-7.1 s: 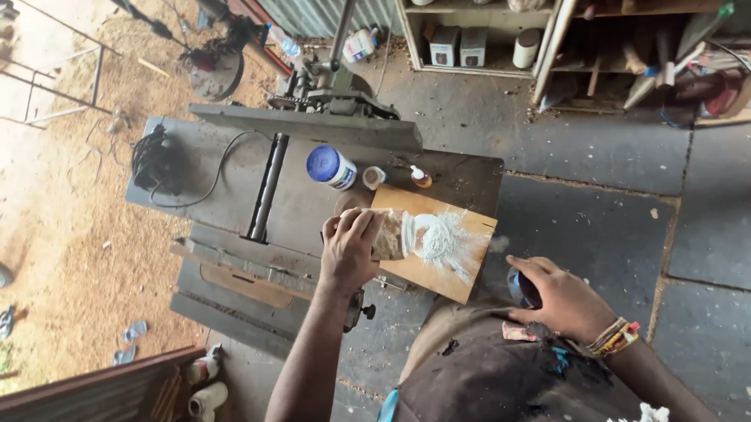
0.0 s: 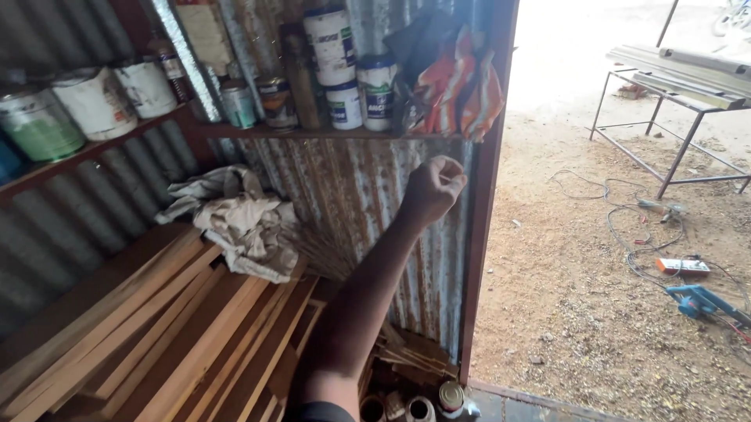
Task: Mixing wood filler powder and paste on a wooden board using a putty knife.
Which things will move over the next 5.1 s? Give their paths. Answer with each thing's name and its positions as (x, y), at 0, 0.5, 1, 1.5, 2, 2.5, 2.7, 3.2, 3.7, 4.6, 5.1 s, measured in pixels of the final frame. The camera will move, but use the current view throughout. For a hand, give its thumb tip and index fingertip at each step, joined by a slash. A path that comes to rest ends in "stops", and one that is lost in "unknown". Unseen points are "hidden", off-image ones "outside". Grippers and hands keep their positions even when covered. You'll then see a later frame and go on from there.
orange plastic packet: (482, 100) (446, 105) (439, 189) (596, 372) outside outside outside hidden hidden hidden hidden
flat black putty knife: hidden hidden (579, 362) outside outside outside outside hidden hidden hidden hidden
left hand: (465, 177)/(461, 174) (443, 107)/(431, 100) (409, 190)/(415, 184) (557, 363)/(571, 335) outside outside outside unknown

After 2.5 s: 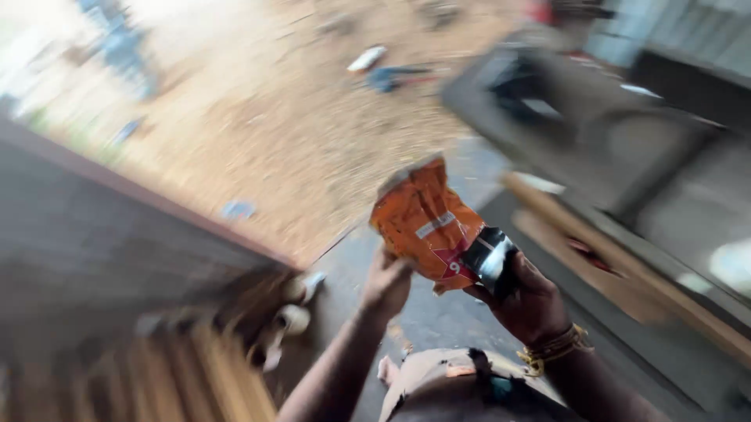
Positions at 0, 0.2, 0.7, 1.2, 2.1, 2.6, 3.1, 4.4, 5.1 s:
orange plastic packet: (427, 225) (559, 254) outside outside outside outside outside outside outside
flat black putty knife: (492, 260) (600, 314) outside outside outside outside outside outside outside
left hand: (415, 256)/(425, 232) (523, 256)/(542, 248) (748, 401)/outside outside outside outside outside outside outside
right hand: (526, 257)/(490, 242) (626, 324)/(595, 285) outside outside outside outside outside outside outside

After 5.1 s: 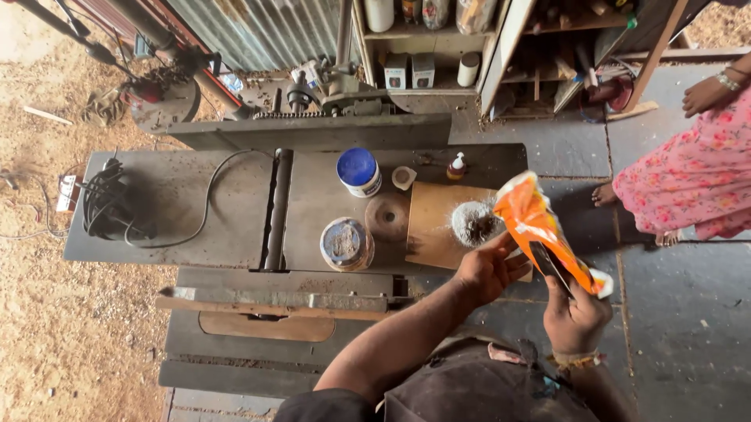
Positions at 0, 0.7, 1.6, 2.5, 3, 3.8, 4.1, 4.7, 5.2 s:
orange plastic packet: (543, 232) (543, 223) (550, 210) (426, 192) (318, 196) (326, 195) stops
flat black putty knife: (549, 265) (553, 256) (579, 236) (512, 243) (530, 232) (528, 206) (507, 222) (507, 206) (493, 209)
left hand: (505, 248)/(523, 226) (499, 237)/(516, 218) (520, 242)/(527, 214) (380, 200)/(386, 183) (292, 201)/(297, 188) (378, 285)/(377, 271) (389, 282)/(387, 268) (394, 280)/(392, 269) (393, 280)/(391, 273)
right hand: (550, 272)/(562, 257) (556, 266)/(564, 256) (586, 248)/(590, 233) (536, 233)/(508, 240) (538, 230)/(536, 220) (522, 209)/(527, 206) (509, 212)/(518, 213) (507, 202)/(508, 197) (490, 209)/(487, 202)

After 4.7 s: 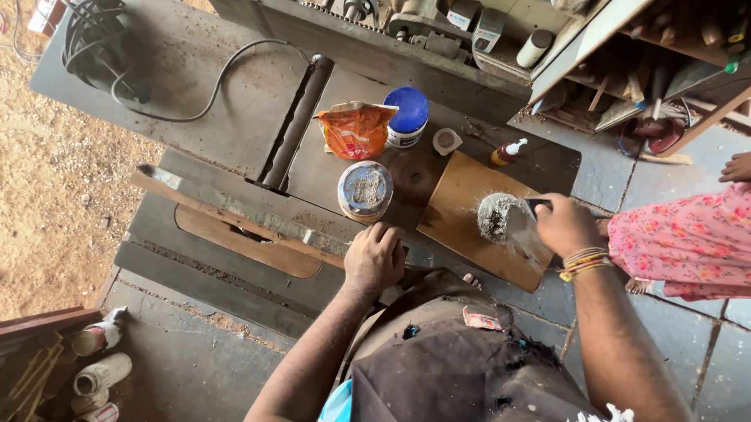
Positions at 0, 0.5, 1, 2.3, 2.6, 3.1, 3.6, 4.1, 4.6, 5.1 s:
flat black putty knife: (534, 209) (523, 208) (501, 226) (542, 243) (526, 238) (525, 211) (505, 231) (506, 227) (498, 206) (507, 201)
right hand: (537, 205)/(538, 200) (521, 206)/(518, 198) (512, 232)/(498, 231) (546, 232)/(546, 231) (528, 228)/(522, 236) (537, 204)/(533, 200) (509, 242)/(499, 236) (511, 240)/(501, 234) (506, 218)/(500, 207) (510, 200)/(506, 189)

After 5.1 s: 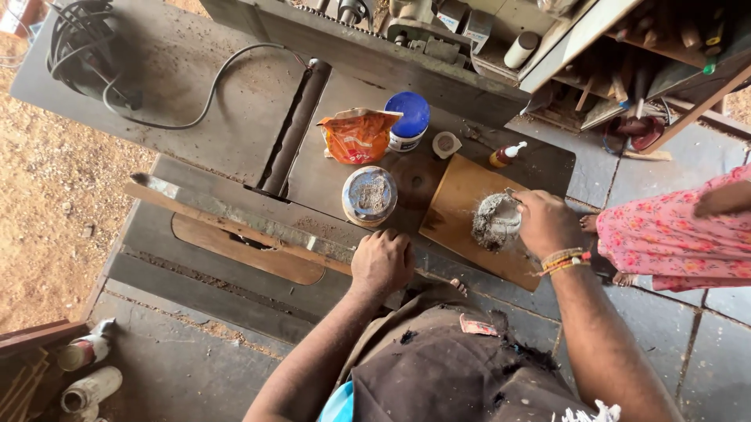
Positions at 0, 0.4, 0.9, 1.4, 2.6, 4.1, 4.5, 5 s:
flat black putty knife: (516, 206) (512, 216) (524, 219) (512, 229) (546, 254) (522, 218) (518, 253) (502, 223)
right hand: (520, 205)/(515, 194) (519, 223)/(514, 215) (528, 211)/(527, 217) (524, 238)/(512, 227) (563, 259)/(538, 250) (539, 210)/(534, 206) (531, 276)/(518, 260) (521, 256)/(509, 260)

